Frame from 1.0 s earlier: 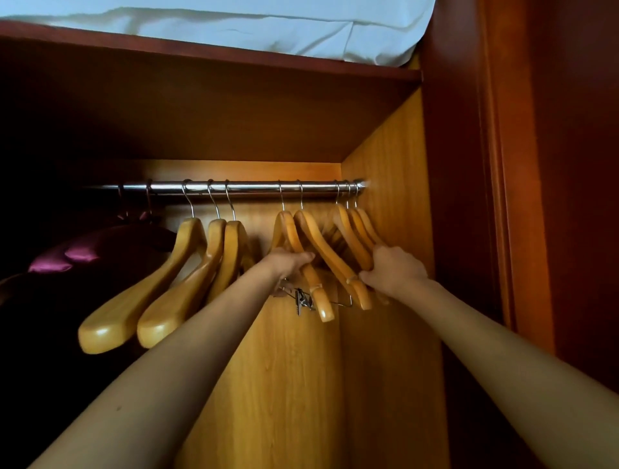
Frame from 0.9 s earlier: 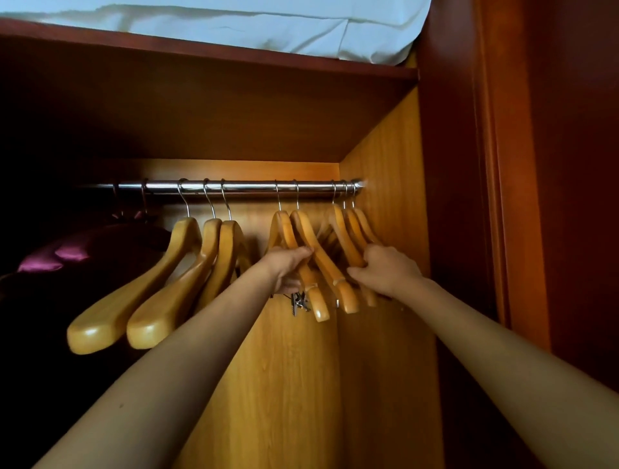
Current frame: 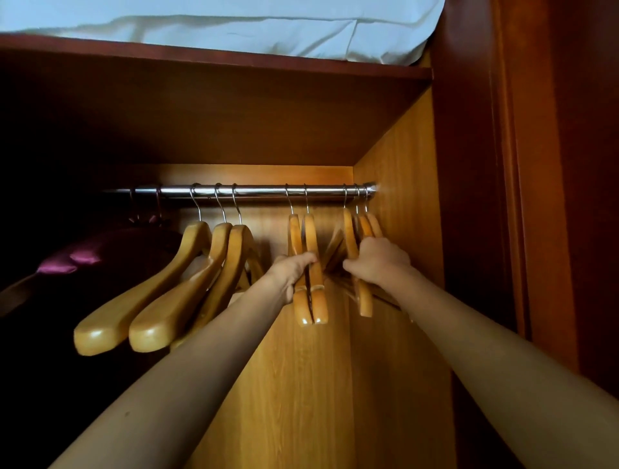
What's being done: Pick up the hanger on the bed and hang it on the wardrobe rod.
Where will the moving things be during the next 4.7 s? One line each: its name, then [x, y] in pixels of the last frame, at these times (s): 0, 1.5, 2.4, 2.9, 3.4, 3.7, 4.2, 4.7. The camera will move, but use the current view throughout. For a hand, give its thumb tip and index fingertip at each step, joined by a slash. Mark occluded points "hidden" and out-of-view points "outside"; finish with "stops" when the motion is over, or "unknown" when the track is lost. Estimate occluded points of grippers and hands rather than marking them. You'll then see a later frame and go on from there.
wooden hanger with metal clips: [297, 251] [263, 250] stops
wooden hanger with metal clips: [312, 251] [309, 248] [300, 247] [293, 247] stops
slim wooden hanger: [353, 251] [334, 251] [332, 248] [337, 249] [324, 249] [327, 258] [329, 253] [325, 251]
slim wooden hanger: [368, 232] [368, 232] [368, 232] [368, 232] [368, 232] [368, 232] [370, 248] [353, 249]
left hand: [321, 259]/[311, 263] [327, 248]/[323, 266] [314, 245]/[314, 258] [305, 246]/[305, 260] [306, 246]/[304, 263] [319, 234]/[305, 222] [343, 251]/[333, 259] [335, 251]/[331, 262]
right hand: [343, 255]/[357, 266] [331, 258]/[338, 273] [330, 254]/[335, 270] [334, 257]/[340, 265] [323, 248]/[330, 269] [369, 257]/[374, 256] [380, 271]/[379, 270] [365, 266]/[367, 261]

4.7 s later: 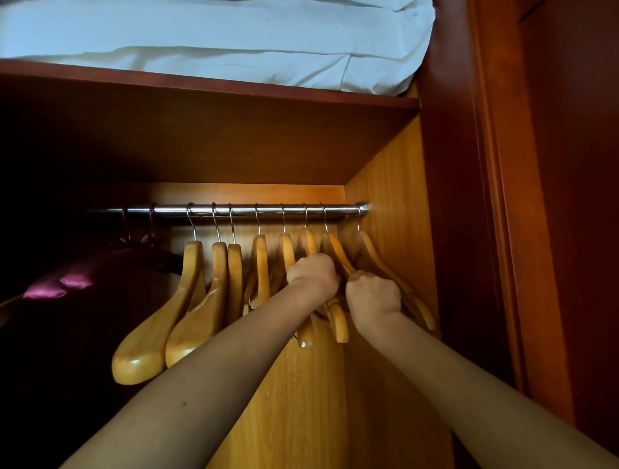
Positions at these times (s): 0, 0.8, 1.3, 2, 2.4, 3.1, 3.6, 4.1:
wide-shouldered wooden hanger: [176, 308] [176, 308] [176, 308] [125, 309] [99, 309] [77, 312] stops
wide-shouldered wooden hanger: [211, 304] [211, 304] [211, 304] [212, 301] [215, 301] [188, 303] stops
left hand: [330, 270]/[327, 282] [333, 270]/[323, 278] [278, 228]/[268, 228] [199, 292]/[203, 297] [169, 298]/[170, 300] [163, 304]/[168, 306] [173, 292]/[174, 296] [166, 293]/[164, 296]
right hand: [360, 285]/[361, 280] [363, 286]/[364, 269] [327, 250]/[329, 242] [200, 269]/[203, 257] [206, 298]/[221, 269] [177, 289]/[194, 277] [188, 274]/[207, 271] [194, 257]/[208, 260]

